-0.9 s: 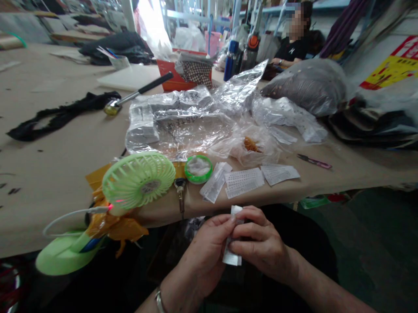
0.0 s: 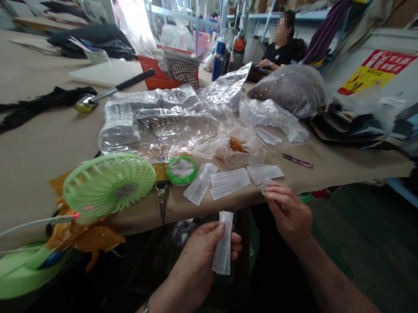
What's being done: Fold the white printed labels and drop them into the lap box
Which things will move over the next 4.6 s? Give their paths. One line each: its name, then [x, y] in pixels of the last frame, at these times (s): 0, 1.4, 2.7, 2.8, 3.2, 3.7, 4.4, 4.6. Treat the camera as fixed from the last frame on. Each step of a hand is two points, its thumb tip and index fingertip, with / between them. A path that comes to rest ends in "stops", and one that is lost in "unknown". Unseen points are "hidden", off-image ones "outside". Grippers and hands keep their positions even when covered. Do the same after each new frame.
white printed labels: [223, 243] [221, 266] [210, 267] [210, 266] [208, 271] [209, 277] [199, 272] [196, 274]
left hand: [229, 224]/[232, 230] [228, 240]/[238, 251] [221, 247]/[227, 260] [222, 247]/[227, 257] [219, 246]/[223, 267] [222, 251]/[227, 276] [212, 246]/[216, 259] [208, 248]/[212, 265]
right hand: [267, 203]/[262, 200] [232, 256]/[215, 239] [221, 245]/[213, 226] [219, 249]/[211, 228] [215, 250]/[206, 231] [218, 260]/[208, 252] [209, 246]/[204, 228] [206, 248]/[202, 237]

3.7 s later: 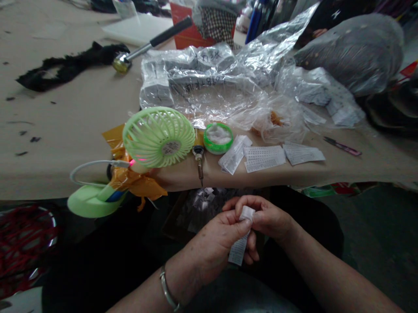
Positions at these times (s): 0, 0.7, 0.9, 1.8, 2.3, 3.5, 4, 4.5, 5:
white printed labels: [241, 236] [231, 230] [229, 230] [232, 243] [232, 241] [215, 208] [204, 195] [202, 190] [202, 186]
left hand: [254, 218]/[257, 239] [245, 211]/[247, 223] [242, 212]/[244, 227] [247, 228]/[250, 240] [247, 225]/[249, 238] [222, 210]/[227, 221] [202, 197]/[210, 200] [199, 194]/[206, 198] [197, 190]/[205, 197]
right hand: [251, 223]/[239, 216] [241, 210]/[236, 195] [238, 211]/[233, 202] [248, 241]/[230, 223] [245, 229]/[229, 217] [219, 204]/[222, 211] [209, 194]/[210, 200] [208, 191]/[208, 196] [208, 187]/[208, 192]

